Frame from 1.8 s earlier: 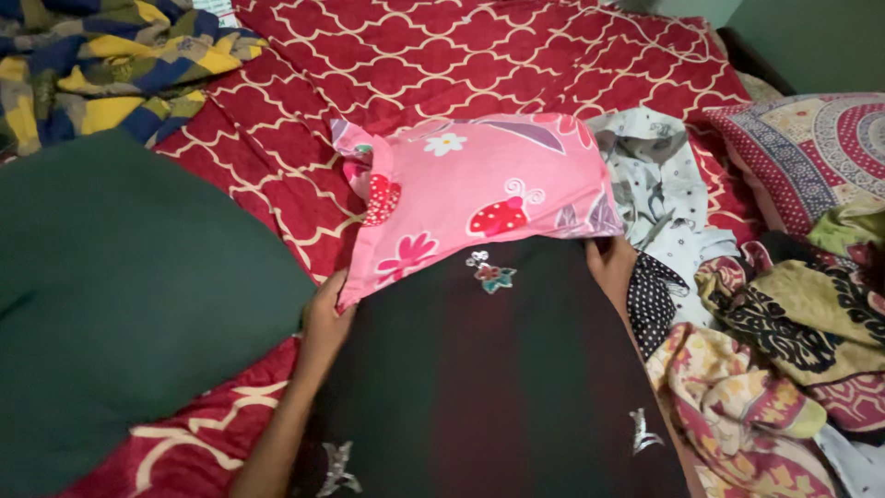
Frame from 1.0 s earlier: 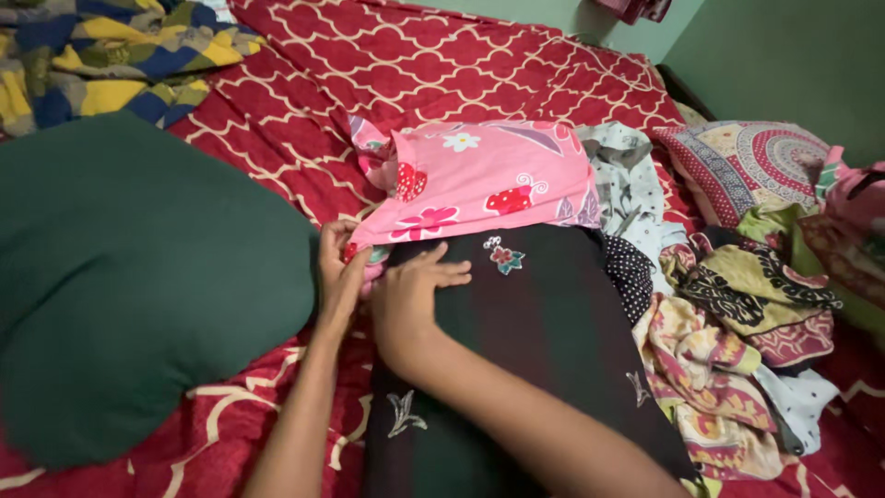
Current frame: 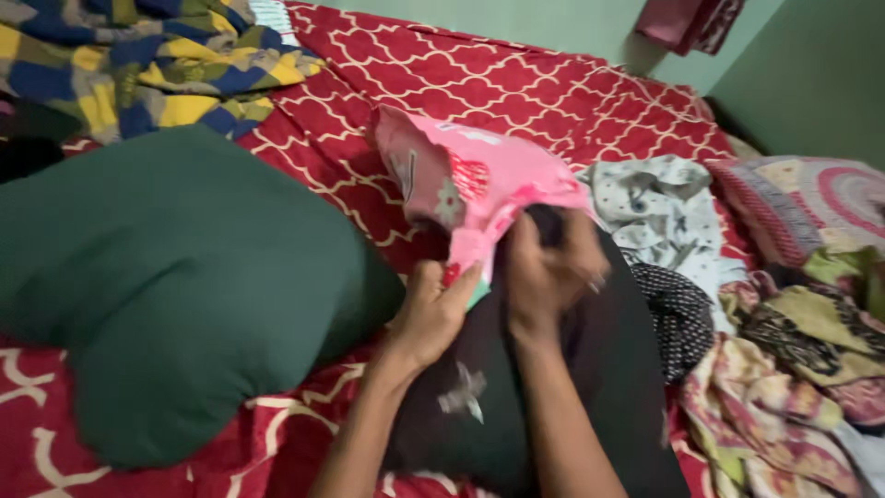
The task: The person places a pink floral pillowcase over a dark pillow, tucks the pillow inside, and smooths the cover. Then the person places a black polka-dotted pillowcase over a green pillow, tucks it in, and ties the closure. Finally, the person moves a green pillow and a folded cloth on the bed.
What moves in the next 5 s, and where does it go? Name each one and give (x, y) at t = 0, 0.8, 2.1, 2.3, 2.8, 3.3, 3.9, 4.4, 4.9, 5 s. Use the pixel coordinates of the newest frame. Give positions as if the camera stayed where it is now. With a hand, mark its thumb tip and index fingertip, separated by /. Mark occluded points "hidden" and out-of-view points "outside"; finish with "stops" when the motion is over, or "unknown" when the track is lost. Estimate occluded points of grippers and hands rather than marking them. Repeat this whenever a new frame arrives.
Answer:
dark striped pillow: (553, 332) (518, 320) (550, 310) (537, 316) (496, 340) (495, 334) (516, 326) (520, 330) (538, 312) (537, 298)
pink floral pillowcase: (484, 180) (492, 188) (494, 187) (535, 187) (532, 223) (507, 214) (499, 212) (506, 217) (512, 201) (512, 196)
left hand: (478, 263)/(470, 287) (453, 284)/(422, 294) (602, 170)/(595, 155) (647, 205)/(654, 195) (502, 263)/(520, 242) (374, 285)/(387, 252) (394, 255)/(398, 254) (406, 268)/(399, 267) (408, 262)/(422, 240) (427, 262)/(435, 246)
right hand: (525, 220)/(549, 213) (622, 260)/(615, 256) (597, 280)/(600, 237) (590, 285)/(596, 245) (585, 286)/(598, 272) (614, 269)/(612, 250) (408, 318)/(463, 255) (401, 331)/(450, 275) (475, 260)/(495, 248) (472, 240)/(491, 227)

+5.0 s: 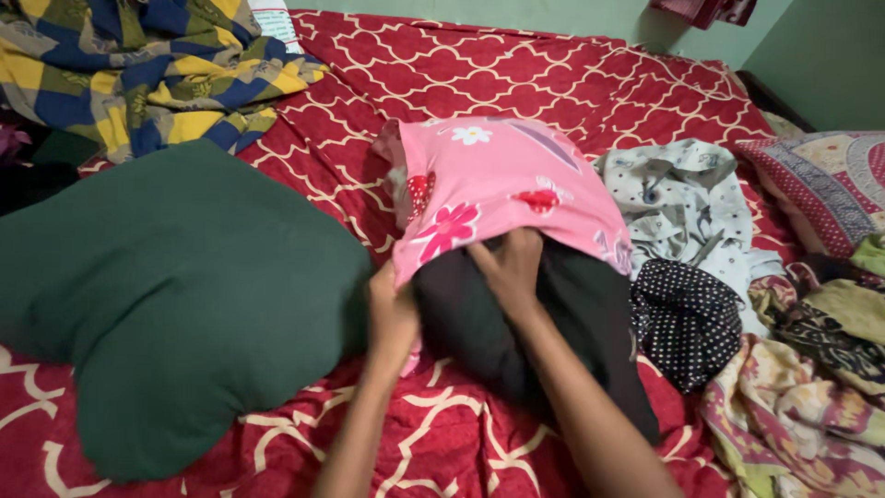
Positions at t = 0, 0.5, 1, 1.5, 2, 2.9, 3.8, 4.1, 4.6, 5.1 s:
dark striped pillow: (539, 297) (524, 279) (497, 291) (495, 290) (494, 241) (498, 199) (565, 268) (551, 275) (594, 324) (582, 287)
pink floral pillowcase: (505, 191) (482, 175) (496, 182) (475, 181) (470, 165) (556, 185) (528, 229) (511, 215) (520, 242) (525, 239)
left hand: (418, 265)/(427, 247) (429, 259)/(421, 261) (412, 254)/(361, 223) (624, 436)/(634, 349) (445, 262)/(427, 219) (501, 193)/(483, 173) (562, 225)/(554, 187) (517, 216)/(517, 199) (511, 353)/(501, 329) (428, 295)/(428, 285)
right hand: (467, 239)/(488, 224) (463, 225)/(471, 205) (578, 253)/(601, 240) (599, 259)/(576, 266) (579, 244)/(572, 227) (600, 295)/(587, 287) (534, 327)/(552, 239) (500, 323)/(528, 242) (485, 314)/(504, 266) (464, 320)/(492, 261)

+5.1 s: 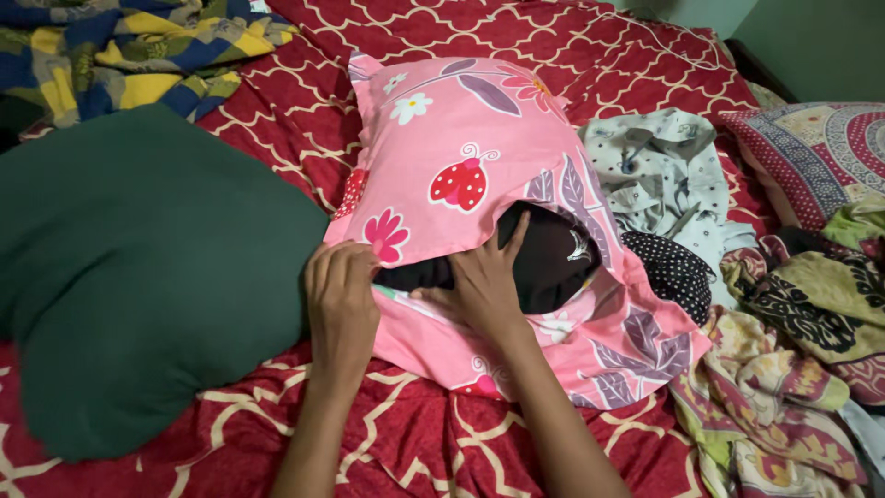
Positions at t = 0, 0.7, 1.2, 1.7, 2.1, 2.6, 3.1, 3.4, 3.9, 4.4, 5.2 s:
dark striped pillow: (526, 256) (505, 223) (480, 233) (478, 227) (478, 228) (481, 238) (508, 235) (538, 293) (479, 252) (474, 236) (474, 236)
pink floral pillowcase: (470, 208) (442, 181) (458, 175) (467, 169) (464, 170) (468, 178) (464, 187) (476, 194) (448, 196) (439, 193) (440, 188)
left hand: (370, 267)/(370, 256) (375, 279)/(372, 251) (391, 294)/(404, 267) (394, 293)/(397, 281) (399, 284)/(390, 286) (391, 283)/(391, 276) (491, 155)/(503, 139) (445, 291)/(472, 245) (418, 294)/(429, 282) (387, 263)/(392, 251) (336, 257)/(303, 261)
right hand: (413, 293)/(441, 231) (409, 245)/(425, 206) (444, 308)/(455, 308) (539, 241)/(553, 232) (535, 249)/(545, 247) (554, 280)/(569, 244) (482, 277)/(507, 217) (475, 293)/(480, 271) (485, 261)/(487, 211) (563, 257)/(546, 238) (578, 253)/(596, 248)

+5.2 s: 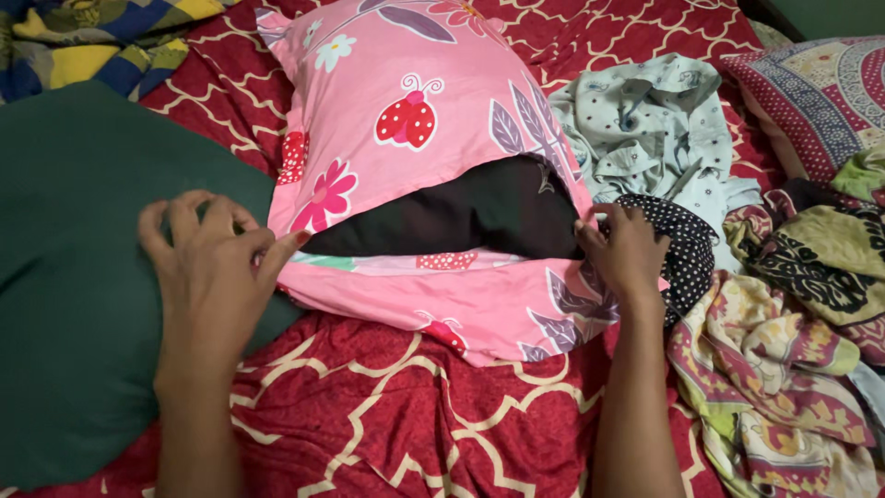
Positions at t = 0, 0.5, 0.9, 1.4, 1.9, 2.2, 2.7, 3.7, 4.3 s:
pink floral pillowcase: (422, 159) (415, 146) (406, 175) (401, 175) (403, 169) (406, 169) (403, 152) (448, 213) (424, 212)
left hand: (305, 242)/(268, 247) (235, 190)/(216, 211) (199, 179)/(173, 224) (190, 176)/(169, 216) (253, 193)/(238, 194) (225, 191)/(219, 190) (306, 202)/(270, 150) (282, 242)/(281, 258) (345, 210)/(342, 191)
right hand: (577, 225)/(597, 218) (635, 184)/(621, 193) (613, 227)/(608, 237) (493, 261)/(509, 252) (582, 180)/(579, 171) (559, 200)/(575, 186) (549, 204)/(554, 156) (646, 207)/(626, 183) (548, 191)/(558, 195)

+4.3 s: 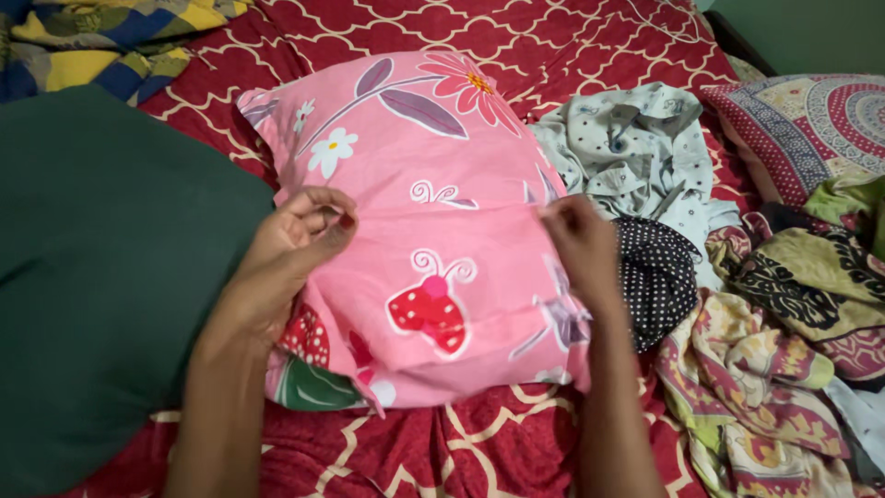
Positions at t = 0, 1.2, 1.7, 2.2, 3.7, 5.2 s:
pink floral pillowcase: (422, 228) (435, 251) (448, 248) (456, 316) outside hidden
left hand: (348, 226)/(344, 207) (382, 253)/(331, 214) (396, 276)/(325, 266) (397, 356)/(344, 376) outside outside
right hand: (540, 209)/(549, 213) (552, 217)/(569, 237) (535, 254)/(559, 266) (579, 333)/(604, 340) unknown

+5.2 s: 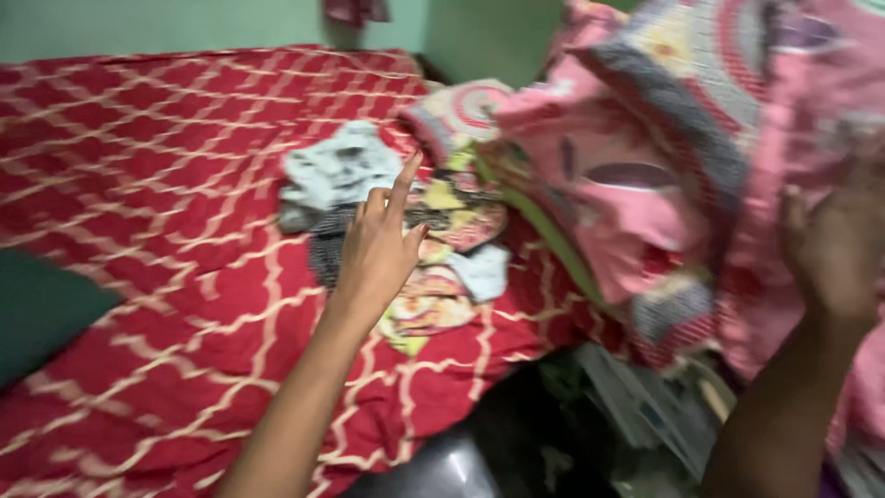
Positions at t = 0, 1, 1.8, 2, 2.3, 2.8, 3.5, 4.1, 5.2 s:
cream, pink and lime patterned cloth: (429, 297) (361, 266) (97, 293) (102, 294) (74, 293) (107, 296) (313, 227) (305, 267) (305, 267)
black polka-dot pillowcase: (329, 246) (329, 246) (329, 246) (329, 246) (329, 246) (329, 246) (329, 246) (189, 250) outside
left hand: (421, 232)/(409, 154) (45, 368)/(24, 374) (25, 330)/(26, 354) (38, 330)/(39, 338) (7, 335)/outside outside (78, 325)/(82, 312) (74, 324)/(55, 308) outside
right hand: (736, 180)/(801, 136) (318, 224)/(327, 208) (150, 302)/(138, 262) (183, 283)/(179, 266) (146, 247)/(152, 247) (184, 287)/(176, 271) (354, 227)/(380, 210) (152, 273)/(148, 251) (67, 303)/(73, 287)

